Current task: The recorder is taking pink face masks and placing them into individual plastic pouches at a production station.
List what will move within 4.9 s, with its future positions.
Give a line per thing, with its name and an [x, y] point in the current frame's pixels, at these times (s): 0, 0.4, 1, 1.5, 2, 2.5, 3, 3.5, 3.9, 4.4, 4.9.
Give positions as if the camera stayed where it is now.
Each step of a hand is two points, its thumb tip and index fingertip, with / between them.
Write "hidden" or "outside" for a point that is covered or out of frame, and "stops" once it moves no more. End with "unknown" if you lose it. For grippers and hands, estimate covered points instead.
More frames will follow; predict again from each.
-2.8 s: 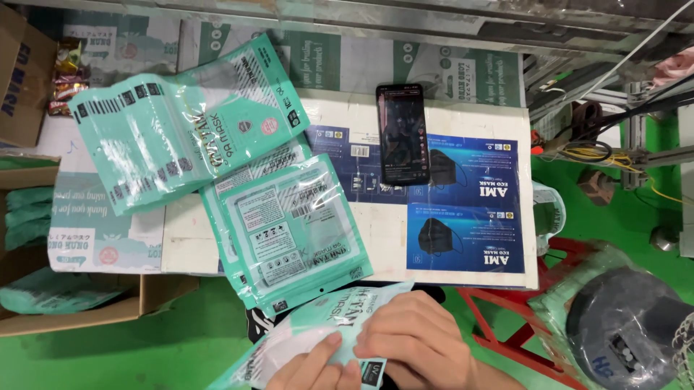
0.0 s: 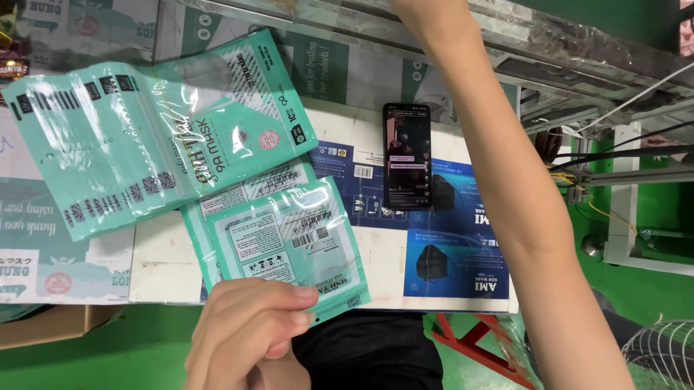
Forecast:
stack of pink face masks: hidden hidden hidden [521, 257] [521, 287] [519, 296] [506, 289] [519, 284] [493, 345] outside [410, 328]
teal plastic mask pouch: [287, 251] [287, 251] [287, 251] [287, 251] [287, 251] [287, 251] [287, 251] [287, 251] [292, 270] [309, 340] [284, 322]
left hand: [287, 299]/[284, 315] [275, 335]/[295, 319] [390, 272]/[390, 261] [520, 278]/[516, 249] [507, 330]/[525, 266] [505, 327]/[529, 273] [481, 321]/[505, 262] [389, 367]/[397, 336] [322, 354]/[341, 320] outside/[348, 379] outside

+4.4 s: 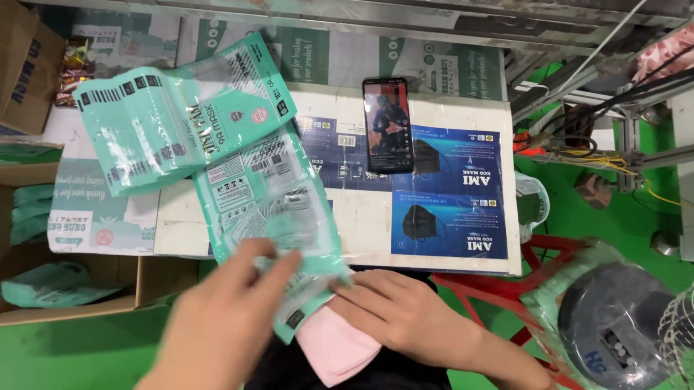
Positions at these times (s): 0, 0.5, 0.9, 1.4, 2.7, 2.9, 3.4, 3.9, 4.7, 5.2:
stack of pink face masks: [338, 341] [388, 270] [383, 268] [338, 313] [302, 301] hidden hidden hidden [349, 280] [320, 202]
teal plastic mask pouch: [284, 260] [263, 239] [256, 244] [262, 293] [319, 318] [359, 343] [513, 336] [407, 279] [350, 225] [313, 150]
left hand: [272, 303]/[293, 262] [291, 307]/[293, 272] [315, 295]/[308, 265] [332, 306]/[329, 288] [362, 356]/[356, 335] outside/[381, 352] [481, 338]/[486, 334] [483, 304]/[479, 286] [308, 206]/[311, 188] [273, 176]/[267, 162]
right hand: [366, 325]/[336, 301] [393, 301]/[390, 265] [380, 286]/[385, 260] [349, 320]/[343, 299] [348, 324]/[351, 295] [380, 370]/[391, 336] unknown

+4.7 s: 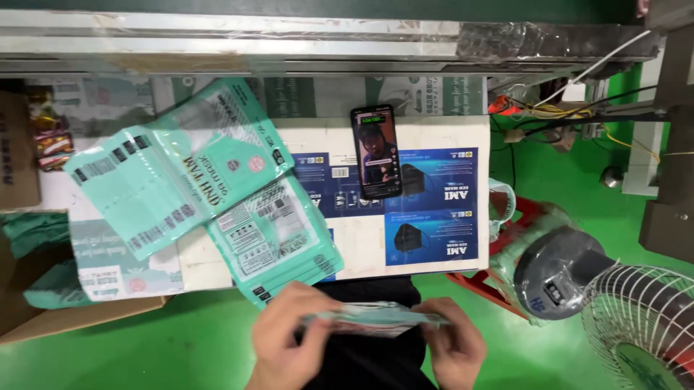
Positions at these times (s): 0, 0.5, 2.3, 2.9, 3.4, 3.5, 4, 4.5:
stack of pink face masks: [367, 324] [328, 240] [129, 3] [129, 3] [129, 3] [129, 3] hidden hidden
teal plastic mask pouch: [371, 317] [323, 225] [145, 28] stops
stack of pink face masks: hidden outside [356, 2] [499, 266] [499, 267] [493, 262] [464, 257] [436, 261]
left hand: [335, 315]/[338, 307] [288, 249]/[278, 230] outside [382, 197]/[370, 170] [404, 275]/[400, 251] [438, 327]/[429, 278] [471, 303]/[469, 263] [432, 269]/[427, 230]
right hand: [426, 324]/[431, 308] [418, 223]/[428, 199] [398, 7]/outside [508, 288]/[540, 261] [503, 306]/[546, 282] [488, 306]/[532, 288] [478, 296]/[538, 263] [429, 269]/[442, 222]

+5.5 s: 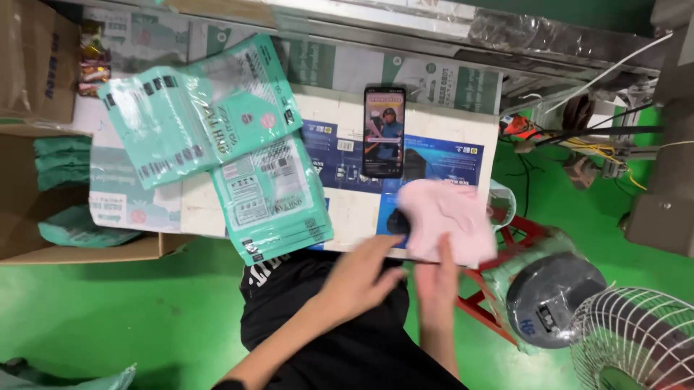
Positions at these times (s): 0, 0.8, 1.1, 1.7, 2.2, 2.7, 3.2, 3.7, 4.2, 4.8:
stack of pink face masks: [447, 222] [461, 227] [334, 297] [253, 265] [303, 207] [307, 224] [286, 239] [264, 218] hidden hidden
teal plastic mask pouch: [269, 193] [271, 189] [267, 198] [232, 206] [221, 201] [244, 193] [238, 210] [268, 214] [300, 244] [339, 220]
left hand: [390, 267]/[386, 240] [274, 249]/[286, 219] [264, 239]/[284, 213] [188, 240]/[224, 195] [234, 250]/[229, 218] [278, 223]/[270, 208] [282, 245]/[284, 226] [304, 247]/[309, 230] [286, 258]/[282, 236] [307, 262]/[305, 247]
right hand: [447, 241]/[452, 223] [456, 245]/[479, 221] [354, 305]/[342, 277] [277, 241]/[255, 229] [314, 211]/[309, 191] [314, 239]/[314, 220] [307, 240]/[305, 197] [301, 216]/[295, 201] [307, 272]/[305, 260] [333, 249]/[325, 236]

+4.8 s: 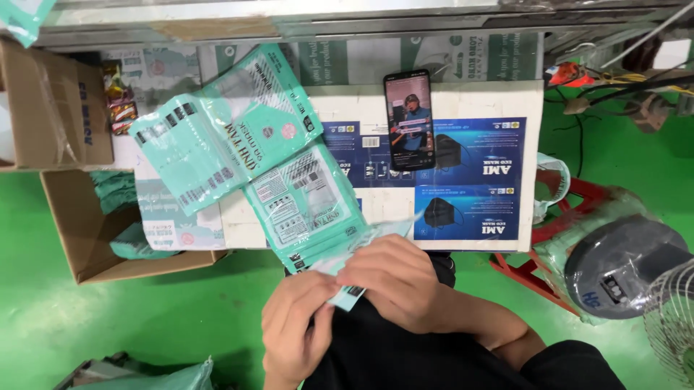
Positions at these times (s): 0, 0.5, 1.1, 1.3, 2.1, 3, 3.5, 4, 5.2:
stack of pink face masks: hidden [298, 270] hidden hidden [380, 257] hidden hidden outside hidden
teal plastic mask pouch: [358, 260] [319, 259] [322, 274] [328, 274] [358, 249] outside stops
left hand: [333, 296]/[327, 286] [314, 295]/[321, 288] [297, 302]/[307, 293] [275, 318]/[281, 305] [328, 269]/[320, 247] outside outside outside outside
right hand: [358, 282]/[346, 273] [348, 279]/[342, 273] [358, 247]/[350, 242] [367, 248]/[358, 238] [418, 241]/[430, 210] [465, 166]/[467, 157] [463, 159]/[463, 152] stops

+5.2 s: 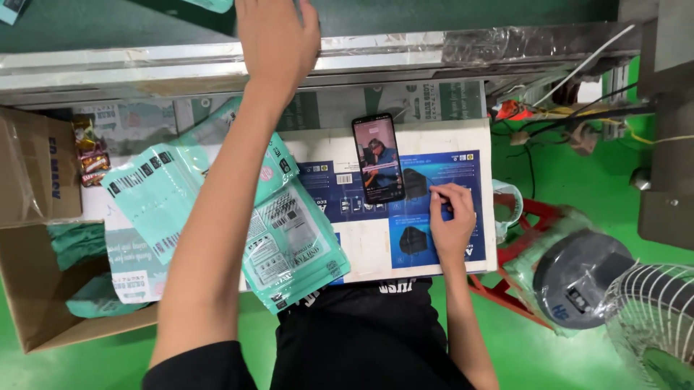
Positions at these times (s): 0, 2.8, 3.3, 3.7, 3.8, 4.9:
stack of pink face masks: hidden [331, 27] [348, 250] [408, 293] [423, 283] [431, 262]
left hand: [306, 0]/outside [269, 67]/[243, 45] [349, 272]/[344, 243] [400, 281]/[401, 254] [401, 270]/[410, 238] [420, 265]/[417, 228]
right hand: [435, 194]/[435, 188] [364, 36]/[373, 5] [386, 305]/[389, 267] [431, 281]/[491, 228] [436, 278]/[461, 229] [419, 267]/[443, 231]

